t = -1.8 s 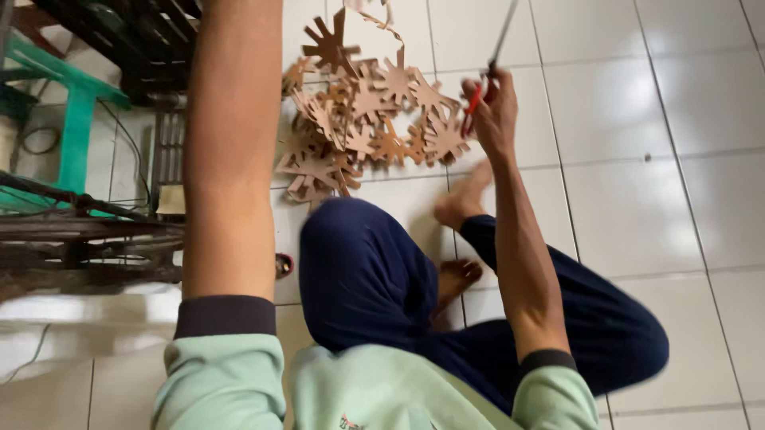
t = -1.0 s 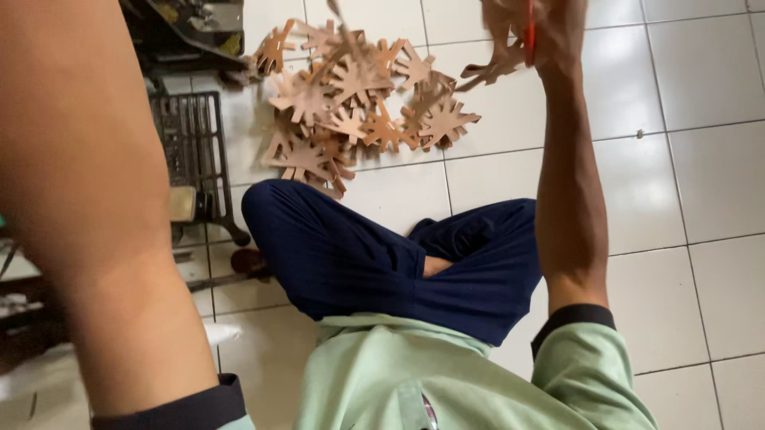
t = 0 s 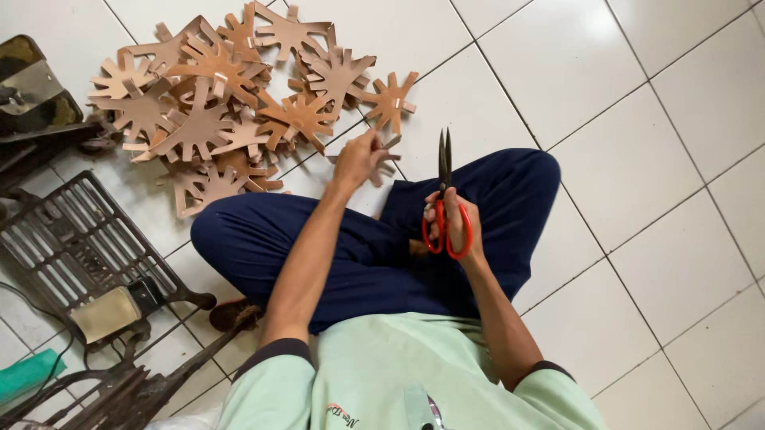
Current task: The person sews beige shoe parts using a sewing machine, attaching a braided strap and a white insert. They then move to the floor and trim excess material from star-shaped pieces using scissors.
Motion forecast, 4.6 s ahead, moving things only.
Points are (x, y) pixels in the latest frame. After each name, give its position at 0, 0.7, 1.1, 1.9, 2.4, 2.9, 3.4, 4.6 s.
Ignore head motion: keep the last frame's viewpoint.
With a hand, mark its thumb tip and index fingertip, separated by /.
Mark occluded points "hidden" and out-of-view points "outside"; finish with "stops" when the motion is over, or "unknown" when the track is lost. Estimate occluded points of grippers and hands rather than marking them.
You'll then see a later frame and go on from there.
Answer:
red-handled scissors: (446, 197) (461, 181) (466, 181) (511, 118) (418, 191) (430, 178) (453, 203) (455, 197)
orange-tan star-shaped piece: (390, 100) (455, 135) (438, 119) (459, 120) (450, 128) (450, 128) (450, 128) hidden
beige star-shaped piece: (375, 158) (414, 144) (424, 139) (392, 169) (372, 158) (381, 160) (388, 178) (473, 66)
left hand: (390, 150)/(382, 141) (413, 126)/(407, 118) (425, 122)/(415, 117) (400, 147)/(398, 143) (388, 134)/(375, 129) (400, 127)/(392, 128) (393, 141)/(387, 122) (382, 112)/(379, 98)
right hand: (453, 188)/(429, 201) (450, 181)/(443, 179) (454, 182)/(451, 179) (482, 127)/(492, 121) (425, 179)/(408, 201) (417, 175)/(418, 191) (432, 208)/(437, 205) (436, 195)/(436, 195)

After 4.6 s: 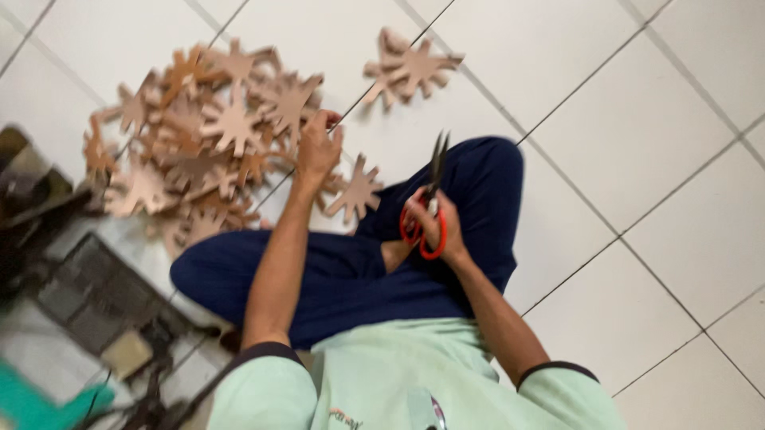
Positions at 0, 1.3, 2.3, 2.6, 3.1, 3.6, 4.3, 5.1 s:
red-handled scissors: (432, 201) (388, 210) (416, 187) (423, 181) (430, 198) (430, 185) (472, 138) (443, 173)
beige star-shaped piece: hidden hidden (346, 155) (343, 160) (408, 67) (421, 70) hidden hidden
tan star-shaped piece: hidden hidden hidden hidden hidden (371, 150) (429, 105) (459, 113)
left hand: (345, 123)/(340, 109) (335, 117)/(334, 114) (378, 126)/(368, 114) (353, 147)/(351, 126) (380, 83)/(392, 94) (389, 90)/(401, 125) (391, 137)/(397, 138) (398, 125)/(407, 112)
right hand: (410, 202)/(412, 201) (394, 205)/(375, 213) (420, 192)/(394, 183) (420, 180)/(405, 182) (412, 205)/(422, 190) (420, 189)/(416, 193) (464, 135)/(457, 157) (433, 178)/(430, 184)

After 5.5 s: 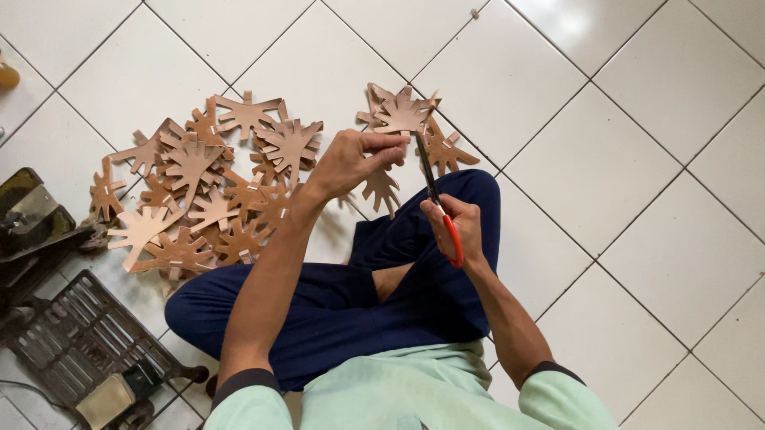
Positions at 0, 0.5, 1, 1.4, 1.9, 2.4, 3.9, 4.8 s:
red-handled scissors: (436, 201) (432, 202) (445, 185) (461, 186) (418, 214) (451, 198) (434, 219) (407, 222)
tan star-shaped piece: (380, 185) (385, 188) (401, 197) (429, 158) (429, 158) hidden hidden hidden
beige star-shaped piece: hidden hidden hidden (357, 203) (355, 204) (382, 126) hidden hidden
left hand: (402, 153)/(406, 140) (405, 156)/(406, 144) (409, 166)/(409, 147) (379, 172)/(377, 167) (384, 183)/(380, 170) (368, 146)/(369, 153) (372, 153)/(383, 135) (372, 176)/(373, 143)
right hand: (424, 202)/(429, 218) (417, 210)/(420, 212) (414, 196)/(426, 184) (448, 189)/(447, 186) (413, 217)/(406, 220) (436, 199)/(437, 199) (432, 216)/(420, 228) (404, 221)/(393, 232)

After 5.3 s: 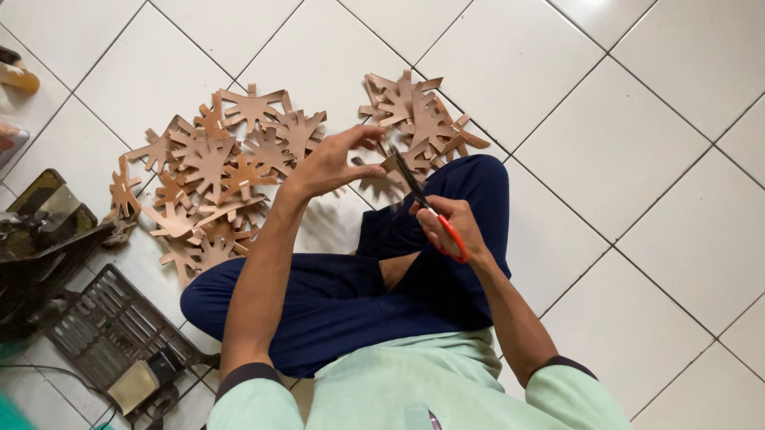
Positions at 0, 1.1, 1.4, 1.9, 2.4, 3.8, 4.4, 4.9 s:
red-handled scissors: (427, 208) (427, 210) (451, 191) (479, 162) (471, 184) (402, 207) (415, 189) (408, 207)
beige star-shaped piece: hidden (420, 105) (400, 85) (439, 130) (425, 152) (363, 210) (366, 198) (366, 182)
left hand: (383, 174)/(388, 136) (400, 126)/(406, 135) (391, 115)/(399, 116) (402, 167)/(392, 148) (426, 182)/(400, 147) (338, 190)/(340, 186) (357, 206)/(349, 187) (374, 206)/(363, 195)
right hand: (418, 212)/(413, 214) (413, 219)/(420, 216) (437, 192)/(437, 195) (450, 151)/(466, 151) (439, 172)/(449, 174) (391, 223)/(407, 194) (380, 208)/(394, 189) (378, 202)/(393, 193)

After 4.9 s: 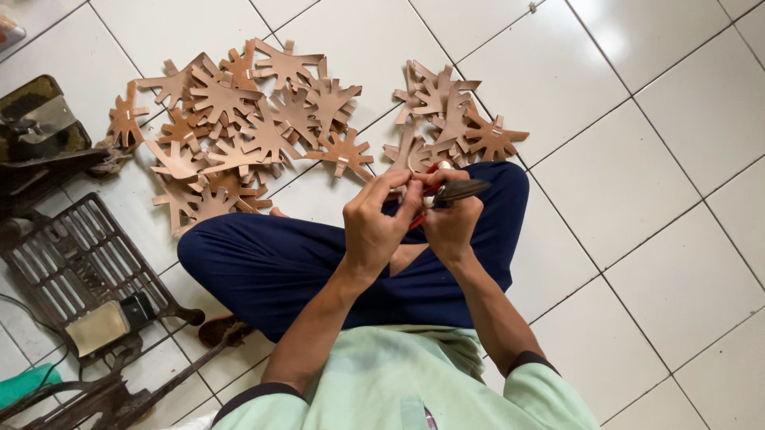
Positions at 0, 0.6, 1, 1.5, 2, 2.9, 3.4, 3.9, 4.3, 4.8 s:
red-handled scissors: (442, 195) (461, 182) (456, 181) (457, 175) (432, 209) (456, 188) (417, 214) (419, 215) (418, 218) (431, 228)
beige star-shaped piece: (409, 161) (404, 152) (374, 192) (362, 207) (314, 143) (386, 224) (375, 213) (379, 216) (380, 229) (384, 235)
left hand: (416, 185)/(406, 172) (394, 183)/(399, 169) (393, 194)/(383, 184) (381, 197)/(371, 194) (343, 164)/(341, 148) (372, 198)/(368, 199) (358, 194)/(355, 190) (378, 203)/(362, 201) (376, 212)/(358, 211) (379, 223)/(362, 214)
right hand: (413, 184)/(430, 178) (429, 181)/(443, 174) (416, 181)/(434, 172) (423, 181)/(435, 171) (410, 225)/(438, 196) (422, 211)/(431, 193) (398, 227)/(426, 202) (395, 233)/(417, 205) (397, 244)/(416, 210) (415, 240)/(420, 232)

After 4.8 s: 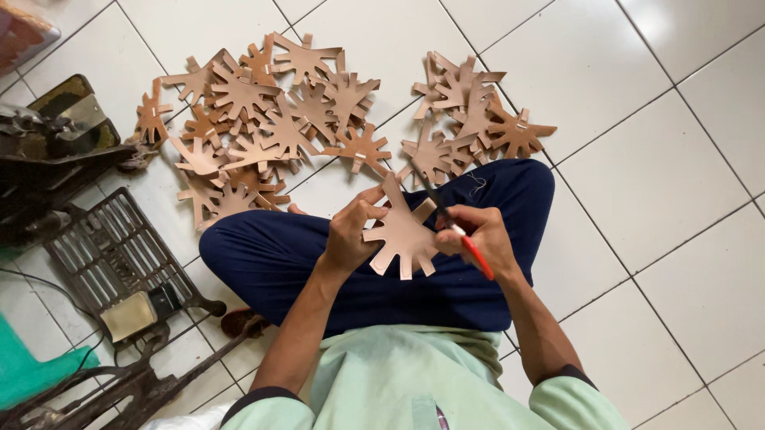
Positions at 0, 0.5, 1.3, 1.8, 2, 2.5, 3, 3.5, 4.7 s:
red-handled scissors: (452, 227) (539, 201) (443, 227) (482, 216) (508, 220) (527, 172) (510, 192) (484, 165) (444, 206)
beige star-shaped piece: (403, 233) (444, 120) (444, 120) hidden hidden hidden hidden hidden hidden
beige star-shaped piece: hidden hidden hidden (446, 177) (436, 177) (499, 125) (420, 167) (400, 234) (405, 231)
left hand: (398, 220)/(381, 212) (401, 128)/(407, 100) (405, 168)/(409, 146) (457, 163)/(475, 136) (458, 164)/(477, 136) (421, 168)/(410, 159) (405, 142)/(395, 122) (412, 194)/(424, 181) (399, 185)/(398, 167)
right hand: (435, 239)/(440, 230) (547, 199)/(517, 204) (441, 225)/(424, 230) (474, 221)/(466, 221) (498, 206)/(487, 210) (494, 154)/(505, 158) (488, 185)/(495, 179) (442, 182)/(458, 169) (429, 226)/(452, 200)

